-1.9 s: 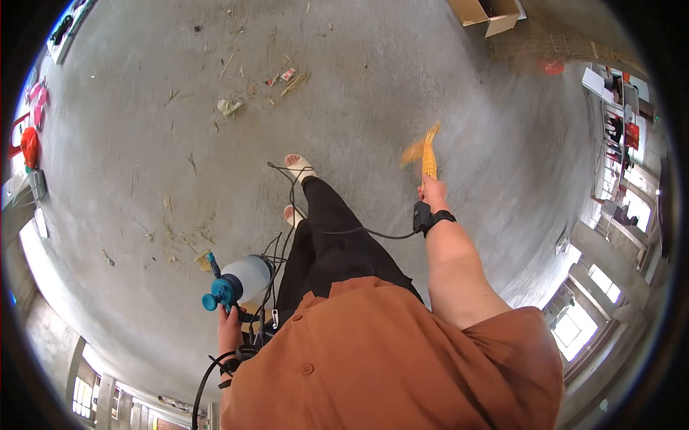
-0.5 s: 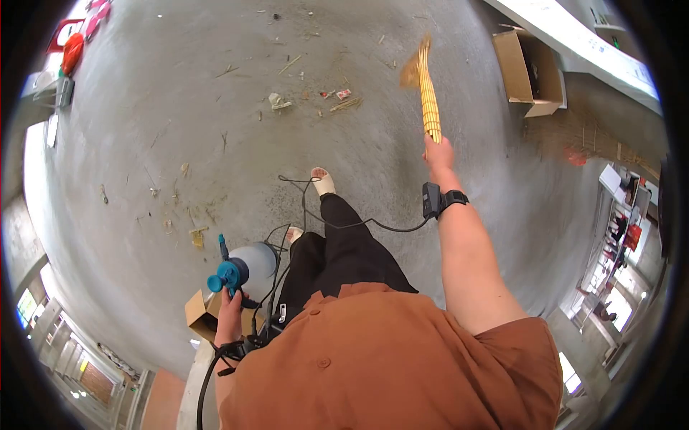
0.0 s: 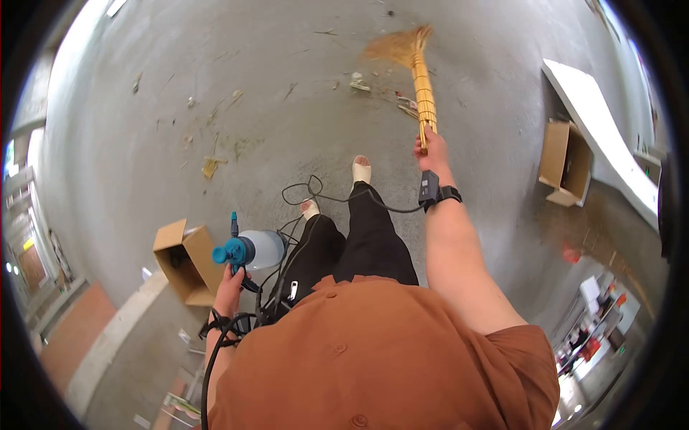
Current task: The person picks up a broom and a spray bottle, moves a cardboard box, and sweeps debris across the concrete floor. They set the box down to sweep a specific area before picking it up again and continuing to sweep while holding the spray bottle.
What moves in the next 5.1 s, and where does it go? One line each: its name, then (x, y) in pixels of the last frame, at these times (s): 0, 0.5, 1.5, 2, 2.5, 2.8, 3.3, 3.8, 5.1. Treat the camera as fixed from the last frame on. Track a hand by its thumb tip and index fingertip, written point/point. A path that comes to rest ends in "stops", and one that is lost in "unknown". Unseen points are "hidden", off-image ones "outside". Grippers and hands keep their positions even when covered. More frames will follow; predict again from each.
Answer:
small straw hand broom: (420, 73) (331, 127) (250, 106) (211, 198) (202, 237) (236, 137) (206, 187) (185, 242) (168, 193)
pump spray bottle with teal top: (252, 249) (245, 281) (263, 302) (287, 293) (281, 294) (275, 295) (263, 288) (265, 297) (215, 274)
left hand: (242, 269)/(240, 261) (241, 293)/(237, 290) (266, 307)/(269, 308) (289, 297)/(295, 296) (282, 301)/(292, 302) (278, 303)/(283, 306) (267, 298)/(272, 300) (268, 307)/(274, 310) (216, 282)/(227, 287)
right hand: (428, 125)/(425, 130) (376, 163)/(376, 168) (297, 106)/(307, 105) (227, 187)/(235, 175) (209, 217)/(209, 212) (243, 125)/(248, 121) (219, 175)/(215, 162) (187, 225)/(188, 223) (166, 164)/(169, 153)

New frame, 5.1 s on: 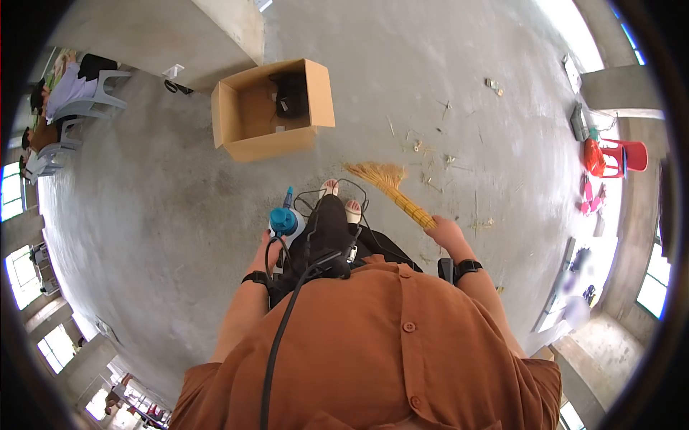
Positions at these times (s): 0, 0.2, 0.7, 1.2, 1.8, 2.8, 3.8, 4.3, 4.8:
small straw hand broom: (392, 191) (410, 196) (380, 154) (369, 134) (313, 157) (230, 193) (267, 259) (279, 295) (298, 320)
pump spray bottle with teal top: (286, 223) (275, 227) (258, 223) (270, 192) (247, 172) (263, 188) (290, 264) (304, 283) (313, 296)
open cardboard box with black bag inside: (271, 109) (271, 109) (271, 109) (271, 109) (271, 109) (271, 109) (257, 128) (225, 178) (216, 258)
left hand: (282, 236)/(268, 229) (277, 242)/(267, 238) (243, 232)/(243, 233) (249, 202)/(249, 206) (237, 188)/(246, 186) (254, 199)/(255, 203) (302, 263)/(294, 272) (308, 279)/(307, 287) (312, 293)/(318, 302)
right hand: (427, 229)/(433, 224) (434, 227)/(441, 224) (403, 187)/(406, 177) (395, 159)/(398, 152) (346, 165)/(351, 162) (263, 184)/(258, 185) (297, 126)/(299, 126) (243, 141)/(245, 141) (198, 212)/(200, 214)

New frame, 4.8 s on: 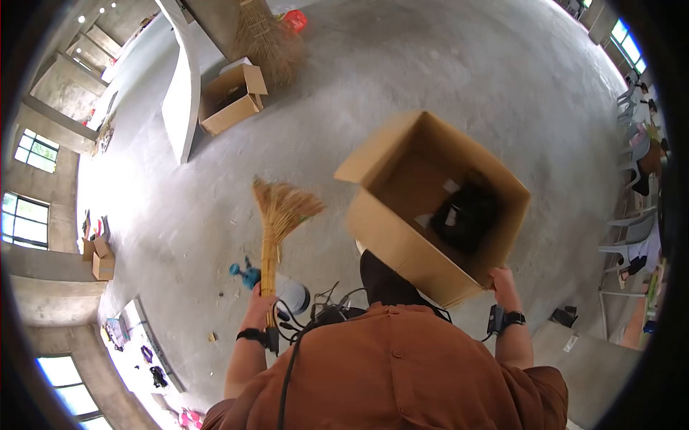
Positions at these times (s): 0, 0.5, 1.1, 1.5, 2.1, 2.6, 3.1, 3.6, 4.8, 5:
small straw hand broom: (271, 236) (236, 217) (223, 193) (216, 179) (216, 170) (243, 148) (316, 100) (407, 98) (340, 71) (338, 77)
pump spray bottle with teal top: (277, 289) (247, 267) (228, 232) (223, 201) (210, 197) (218, 171) (292, 115) (351, 77) (298, 36) (297, 34)
open cardboard box with black bag inside: (436, 206) (329, 138) (293, 122) (280, 94) (269, 105) (255, 93) stops
left hand: (278, 299)/(268, 282) (248, 282)/(237, 269) (231, 246)/(222, 236) (222, 207)/(216, 212) (200, 210)/(199, 206) (218, 181)/(222, 172) (286, 123)/(292, 118) (335, 63)/(344, 65) (298, 31)/(312, 30) (299, 27)/(311, 26)
right hand: (491, 269)/(487, 265) (393, 146)/(393, 145) (335, 94)/(337, 95) (301, 57)/(305, 60) (250, 87)/(265, 74) (234, 175)/(240, 189) (266, 126)/(277, 134) (391, 110)/(385, 112) (309, 76)/(317, 80) (311, 83)/(316, 86)

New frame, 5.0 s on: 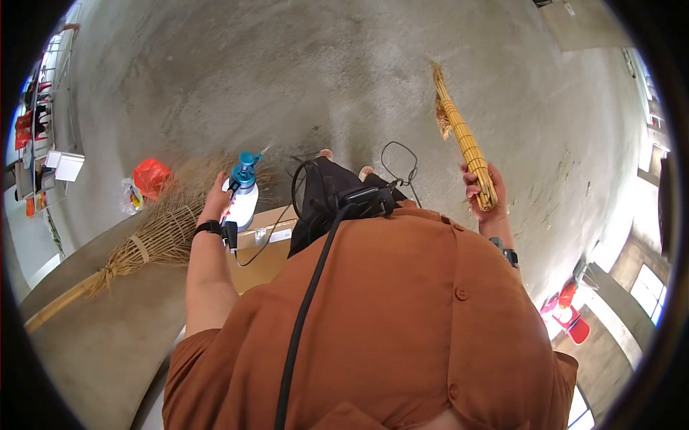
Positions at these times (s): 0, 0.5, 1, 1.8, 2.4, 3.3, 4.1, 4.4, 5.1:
small straw hand broom: (461, 132) (405, 97) (293, 119) (357, 92) (453, 82) (499, 107) (468, 21) (547, 86) (534, 111)
pump spray bottle with teal top: (242, 193) (238, 203) (230, 175) (248, 129) (274, 99) outside outside outside outside
left hand: (231, 192)/(225, 172) (229, 202)/(222, 184) (214, 190)/(209, 172) (226, 137)/(225, 127) (251, 97)/(248, 91) outside outside outside outside
right hand: (489, 165)/(469, 159) (421, 153)/(421, 150) (308, 143)/(313, 144) (366, 137)/(369, 136) (443, 110)/(454, 109) (491, 122)/(490, 125) (463, 29)/(460, 35) (533, 88)/(535, 95) (529, 115)/(526, 117)

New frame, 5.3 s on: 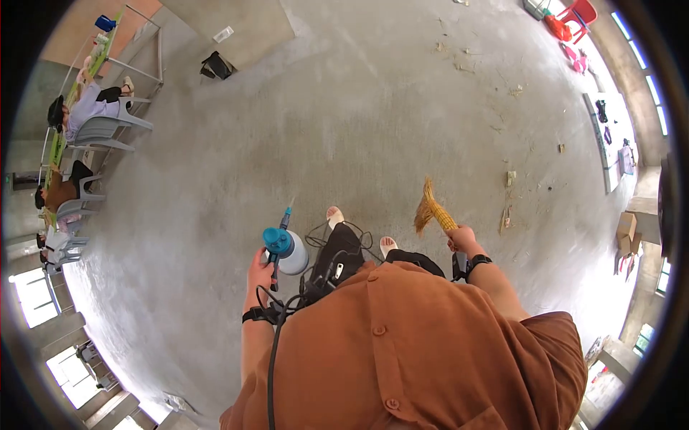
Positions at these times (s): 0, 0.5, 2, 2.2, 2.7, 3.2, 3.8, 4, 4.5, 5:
small straw hand broom: (436, 211) (428, 171) (343, 79) (349, 102) (334, 138) (338, 222) (314, 247) (316, 228) (294, 227) (268, 243)
pump spray bottle with teal top: (285, 248) (258, 207) (206, 153) (205, 139) (206, 114) (219, 107) (210, 98) (212, 84) (228, 57) (233, 59)
left hand: (272, 265)/(264, 248) (246, 220)/(241, 207) (198, 159)/(200, 154) (198, 147)/(200, 136) (198, 118)/(206, 106) (207, 104)/(214, 94) (203, 89)/(206, 92) (207, 77)/(209, 80) (224, 48)/(226, 52) (226, 53)/(235, 52)
right hand: (447, 231)/(449, 232) (440, 212)/(442, 209) (357, 100)/(362, 102) (353, 122)/(356, 126) (336, 168)/(337, 174) (328, 252)/(327, 256) (305, 265)/(300, 270) (303, 254)/(298, 257) (273, 256)/(271, 258) (255, 264)/(251, 264)

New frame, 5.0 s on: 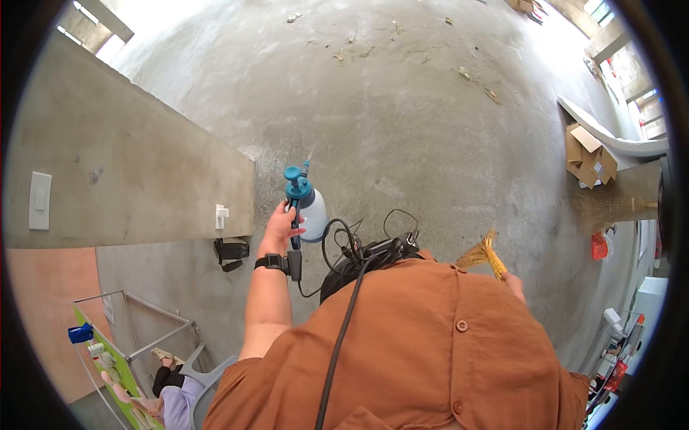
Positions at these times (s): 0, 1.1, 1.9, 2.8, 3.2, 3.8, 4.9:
small straw hand broom: (490, 255) (451, 214) (393, 169) (340, 146) (314, 158) (301, 147) (304, 121)
pump spray bottle with teal top: (306, 205) (294, 284) (288, 333) (294, 317) (293, 281) (285, 268) (257, 226)
left hand: (294, 208)/(292, 201) (289, 292)/(286, 287) (275, 343)/(274, 337) (273, 338)/(277, 334) (274, 298)/(281, 300) (270, 282)/(277, 285) (248, 236)/(248, 237)
right hand: (503, 270)/(500, 276) (458, 239)/(459, 241) (409, 196)/(408, 184) (369, 170)/(364, 158) (347, 171)/(341, 160) (329, 160)/(329, 157) (328, 134)/(329, 129)

